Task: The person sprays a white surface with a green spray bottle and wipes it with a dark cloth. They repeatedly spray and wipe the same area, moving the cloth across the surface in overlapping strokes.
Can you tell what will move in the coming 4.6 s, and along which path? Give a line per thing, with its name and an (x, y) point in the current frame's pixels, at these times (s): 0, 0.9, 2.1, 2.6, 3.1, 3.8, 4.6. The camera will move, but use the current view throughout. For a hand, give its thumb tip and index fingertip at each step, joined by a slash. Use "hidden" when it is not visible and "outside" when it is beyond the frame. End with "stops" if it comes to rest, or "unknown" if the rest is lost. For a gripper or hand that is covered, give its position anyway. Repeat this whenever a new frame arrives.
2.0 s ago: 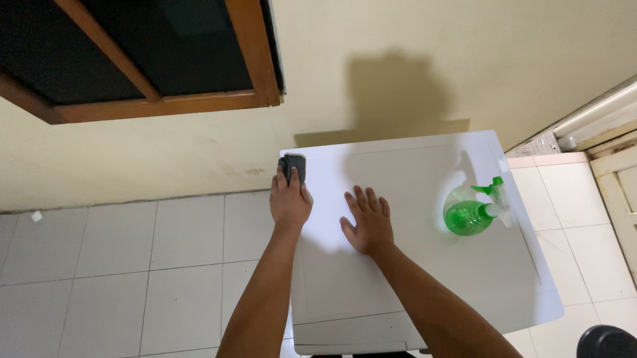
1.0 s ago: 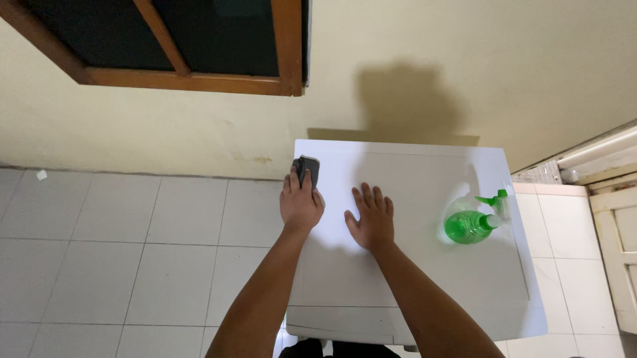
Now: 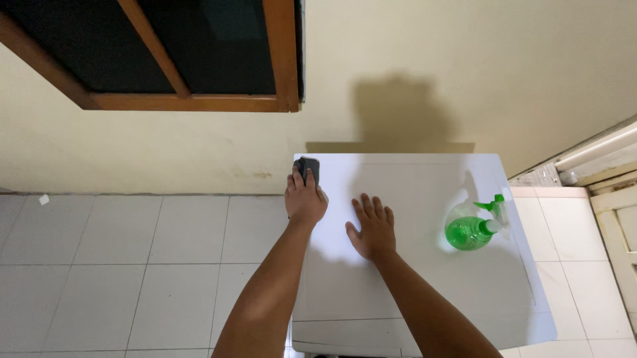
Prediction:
dark gray cloth: (307, 172) (308, 186) (306, 180) (305, 174) (304, 174) (306, 170) (305, 178)
left hand: (318, 190)/(307, 171) (319, 206)/(307, 185) (316, 200)/(305, 179) (316, 192)/(304, 172) (316, 193)/(304, 172) (316, 189)/(305, 168) (317, 197)/(304, 176)

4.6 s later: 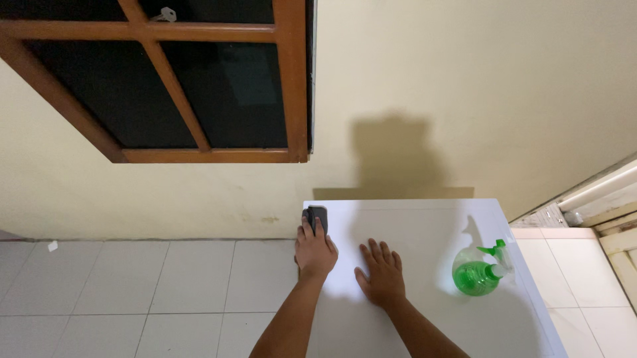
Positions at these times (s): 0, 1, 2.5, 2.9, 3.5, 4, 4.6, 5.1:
dark gray cloth: (316, 220) (323, 248) (318, 268) (316, 267) (317, 263) stops
green spray bottle: (480, 274) (480, 274) (392, 288) (408, 283) (437, 278) (459, 272) (480, 265) (474, 282)
left hand: (327, 239)/(315, 219) (321, 265)/(318, 250) (323, 286)/(309, 268) (321, 286)/(308, 268) (320, 283)/(306, 266) (322, 280)/(307, 263) (319, 281)/(303, 264) (323, 279)/(309, 262)
right hand: (358, 271)/(364, 245) (483, 303)/(491, 296) (374, 253)/(371, 255) (397, 247)/(392, 248) (431, 243)/(425, 243) (467, 239)/(459, 238) (497, 237)/(493, 236) (489, 251)/(487, 249)

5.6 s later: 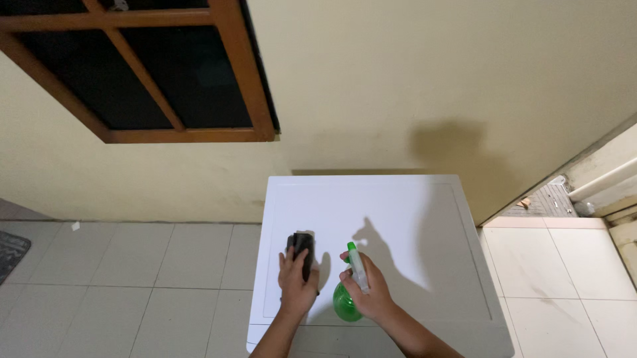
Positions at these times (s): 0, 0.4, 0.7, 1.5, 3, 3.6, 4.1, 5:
dark gray cloth: (301, 254) (295, 271) (295, 271) (334, 275) (299, 222) (294, 200) (287, 211) (294, 212)
green spray bottle: (350, 290) (313, 298) (274, 285) (291, 307) (298, 318) stops
left hand: (314, 272)/(307, 252) (330, 323)/(312, 273) (290, 296)/(272, 270) (295, 336)/(286, 285) (290, 260)/(273, 241) (290, 261)/(274, 243) (289, 260)/(274, 243) (293, 262)/(288, 242)
right hand: (344, 276)/(344, 258) (298, 293)/(306, 263) (321, 279)/(317, 249) (352, 295)/(343, 267) (298, 240)/(284, 226) (289, 215)/(280, 199) (282, 228)/(269, 218) (287, 228)/(276, 215)

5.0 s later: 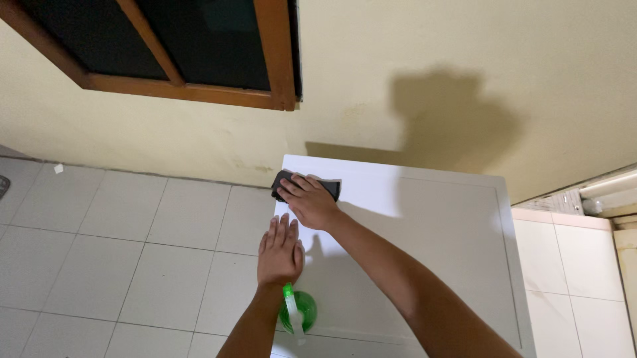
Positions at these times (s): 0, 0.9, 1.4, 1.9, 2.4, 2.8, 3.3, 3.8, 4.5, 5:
dark gray cloth: (304, 188) (295, 190) (297, 187) (301, 179) (293, 207) (300, 176) (300, 183) (304, 187) (302, 174) (301, 171)
left hand: (297, 243)/(293, 220) (301, 246)/(292, 225) (299, 244)/(288, 221) (323, 183)/(304, 160) (308, 210)/(296, 185) (315, 177)/(304, 155) (315, 184)/(306, 160) (318, 189)/(310, 165) (316, 174)/(305, 153) (314, 171)/(303, 149)
right hand: (293, 204)/(282, 187) (287, 190)/(286, 169) (355, 209)/(360, 195) (395, 221)/(417, 205) (395, 220)/(417, 205) (397, 222)/(420, 205) (390, 225)/(403, 202) (383, 228)/(389, 203) stops

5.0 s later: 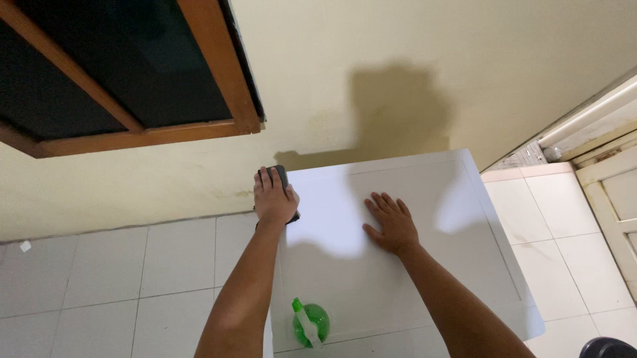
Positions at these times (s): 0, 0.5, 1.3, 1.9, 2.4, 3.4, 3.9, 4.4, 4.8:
dark gray cloth: (276, 191) (276, 192) (314, 204) (329, 211) (316, 199) (330, 210) (389, 203) (369, 211) (416, 193)
left hand: (288, 188)/(272, 169) (289, 188)/(272, 170) (327, 210)/(323, 184) (341, 218)/(343, 191) (330, 203)/(318, 179) (345, 263)/(325, 244) (338, 247)/(318, 227) stops
right hand: (367, 225)/(369, 199) (368, 225)/(370, 199) (369, 226)/(371, 199) (370, 226)/(372, 200) (368, 222)/(372, 197) (321, 224)/(325, 195) (389, 212)/(383, 187) (368, 225)/(358, 199) (419, 203)/(408, 180)

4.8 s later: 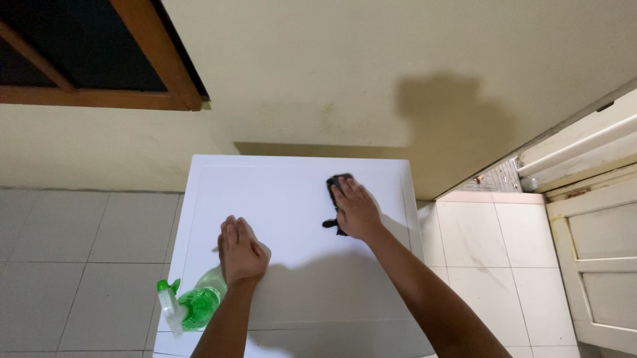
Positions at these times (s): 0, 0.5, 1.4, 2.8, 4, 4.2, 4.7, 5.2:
dark gray cloth: (341, 201) (382, 178) (368, 186) (332, 204) (305, 273) (283, 235) (290, 233) (286, 240)
green spray bottle: (191, 308) (191, 308) (191, 308) (191, 308) (312, 218) (332, 215) (343, 220) (335, 229)
left hand: (251, 243)/(237, 219) (250, 241)/(238, 219) (249, 241)/(236, 218) (255, 326)/(239, 342) (322, 250)/(305, 203) (338, 245)/(324, 202) (346, 251)/(336, 208) (248, 210)/(233, 190)
right hand: (342, 211)/(335, 186) (377, 181)/(382, 158) (361, 193)/(363, 168) (329, 218)/(327, 194) (258, 251)/(274, 239) (265, 251)/(279, 226) (277, 246)/(280, 224) (276, 249)/(273, 229)

